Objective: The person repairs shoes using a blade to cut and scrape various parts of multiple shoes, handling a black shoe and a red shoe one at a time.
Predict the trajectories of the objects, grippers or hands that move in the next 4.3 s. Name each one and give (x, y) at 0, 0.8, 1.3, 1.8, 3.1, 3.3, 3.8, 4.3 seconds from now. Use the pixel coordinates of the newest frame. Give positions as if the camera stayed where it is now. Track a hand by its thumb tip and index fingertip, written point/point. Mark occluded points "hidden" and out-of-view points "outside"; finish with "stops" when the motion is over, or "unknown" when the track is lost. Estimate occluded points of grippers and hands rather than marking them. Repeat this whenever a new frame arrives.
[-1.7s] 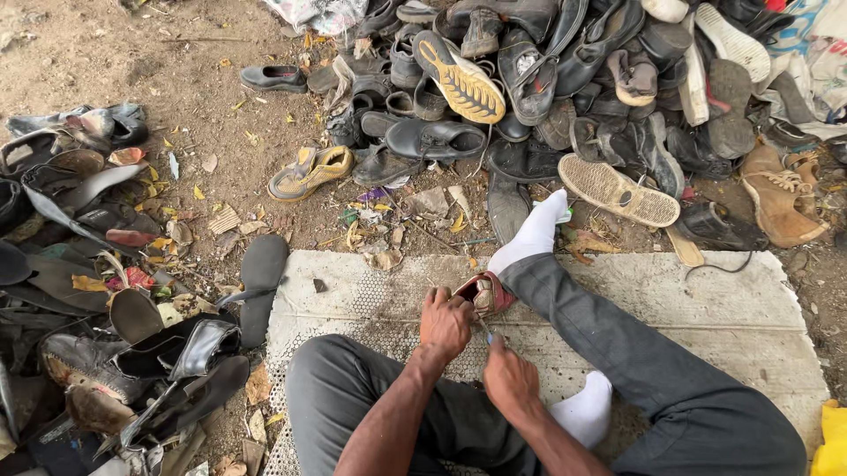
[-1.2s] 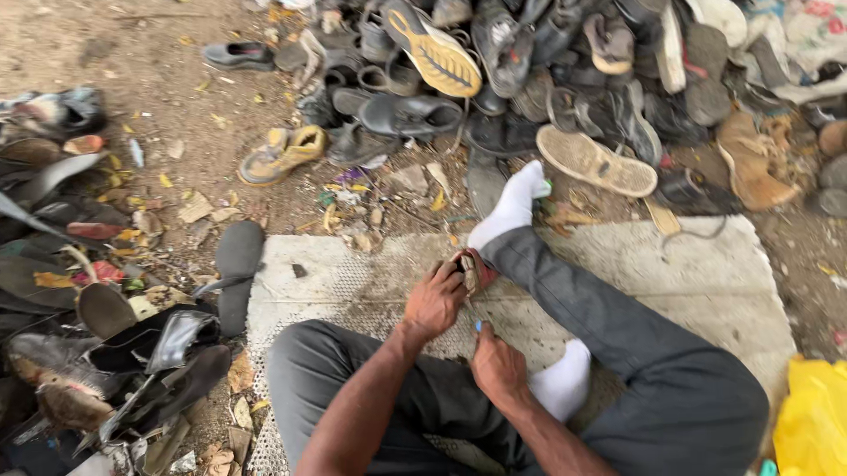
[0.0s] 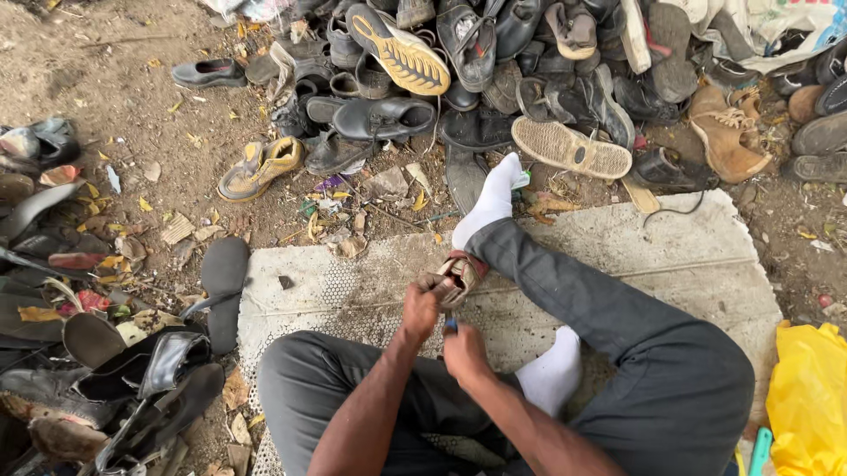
blue-handled knife: (450, 321) (448, 329) (484, 320) (485, 318) (463, 302) (468, 317) (476, 294) (475, 278)
red shoe (upper): (458, 276) (466, 282) (428, 284) (429, 276) (437, 274) (437, 270) (457, 242) (443, 249)
left hand: (449, 281)/(451, 284) (448, 300)/(458, 288) (472, 301)/(472, 299) (479, 274)/(470, 275) (457, 246)/(455, 240) (451, 245)/(449, 240) (473, 269)/(460, 256) (466, 262)/(462, 258)
right hand: (448, 329)/(446, 336) (442, 342)/(438, 340) (482, 327)/(478, 326) (484, 328)/(483, 324) (460, 310)/(460, 313) (468, 328)/(465, 327) (481, 310)/(479, 302) (475, 286)/(476, 286)

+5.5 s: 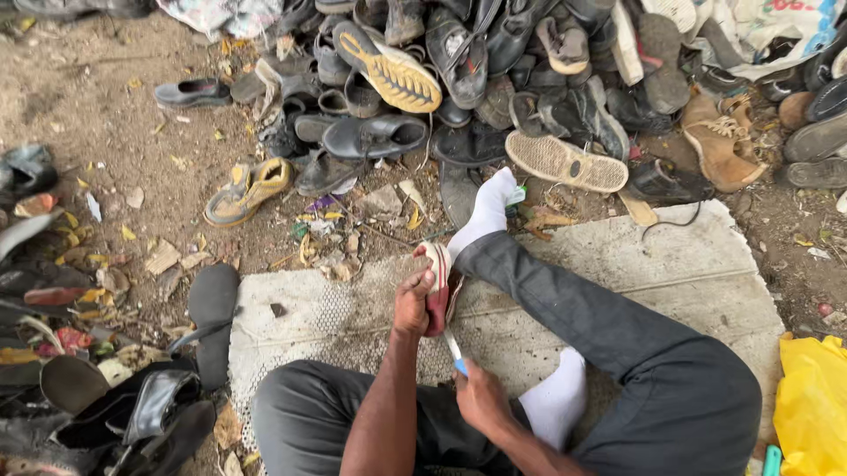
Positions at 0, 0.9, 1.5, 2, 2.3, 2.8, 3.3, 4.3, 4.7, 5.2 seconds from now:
blue-handled knife: (457, 357) (438, 371) (455, 317) (467, 279) (434, 263) (428, 266) (418, 278) (433, 333) (452, 328) (503, 357)
red shoe (upper): (435, 288) (437, 286) (435, 283) (415, 283) (401, 286) (392, 294) (388, 308) (399, 331) (401, 327) (380, 324)
left hand: (431, 270)/(436, 266) (405, 267)/(419, 265) (473, 276)/(467, 256) (427, 275)/(415, 271) (428, 266)/(420, 269) (423, 275)/(419, 274) (417, 289)/(411, 294) (387, 330)/(378, 342) (381, 323)/(372, 329) (353, 315)/(350, 323)
right hand: (456, 359)/(456, 341) (428, 377)/(422, 386) (436, 385)/(442, 374) (473, 301)/(477, 283) (451, 285)/(445, 267) (452, 300)/(443, 287) (450, 315)/(439, 297) (464, 363)/(453, 346) (476, 351)/(450, 322) (514, 376)/(498, 345)

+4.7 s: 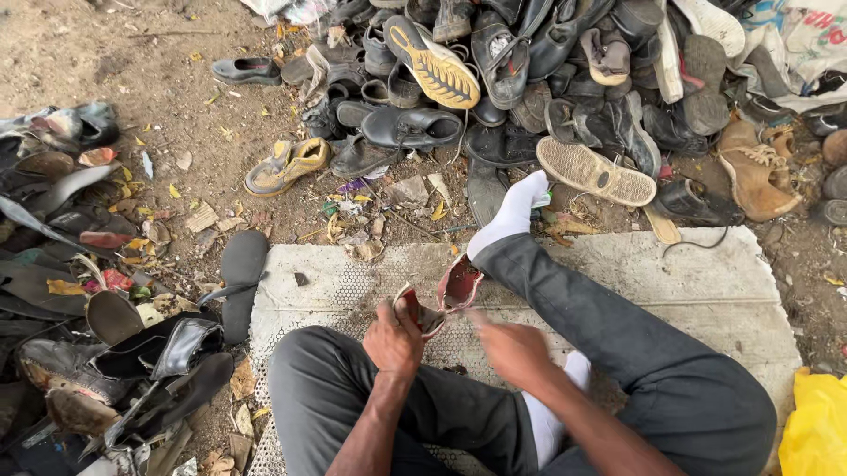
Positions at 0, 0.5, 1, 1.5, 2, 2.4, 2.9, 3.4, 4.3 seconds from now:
blue-handled knife: (472, 316) (519, 350) (505, 349) (479, 305) (467, 313) (441, 271) (439, 274) (430, 280) (451, 307)
red shoe (upper): (421, 311) (402, 304) (139, 328) (208, 292) stops
left hand: (406, 300)/(396, 305) (380, 289)/(376, 297) (131, 335)/(109, 349) (457, 290)/(443, 291) (443, 289)/(440, 288) (439, 296)/(438, 296) (439, 300)/(435, 298) (436, 301)/(435, 299) (444, 291)/(427, 298)
right hand: (493, 341)/(471, 311) (528, 370)/(515, 338) (507, 361)/(500, 334) (488, 325)/(486, 305) (468, 329)/(469, 303) (457, 293)/(451, 275) (456, 300)/(449, 280) (460, 312)/(451, 287) (462, 329)/(456, 309)

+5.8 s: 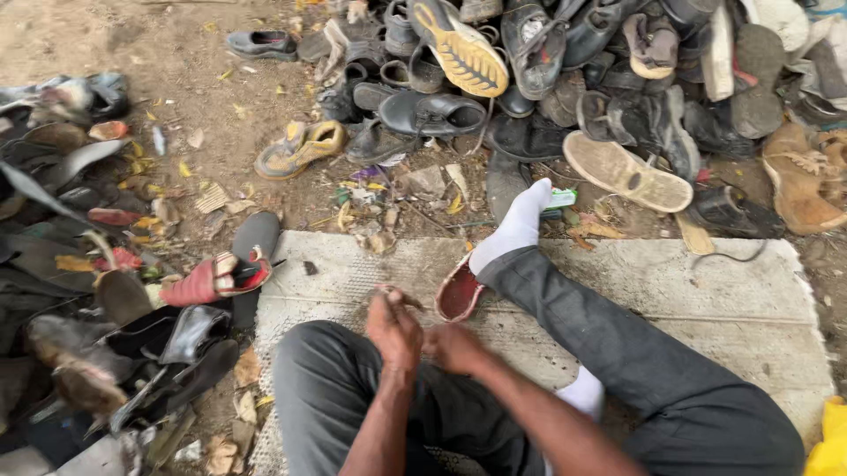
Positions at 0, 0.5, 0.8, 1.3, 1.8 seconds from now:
white-edged shoe sole: (459, 291) (459, 291) (474, 276) (469, 278) (481, 299)
red insole: (459, 291) (459, 291) (480, 276) (126, 267) (101, 272)
left hand: (391, 293)/(397, 302) (447, 290)/(426, 285) (468, 290)/(459, 289) (286, 271)/(291, 270) (474, 319)/(473, 326)
right hand: (428, 345)/(423, 335) (508, 334)/(511, 315) (505, 336)/(505, 313) (495, 332)/(501, 310) (497, 323)/(496, 325)

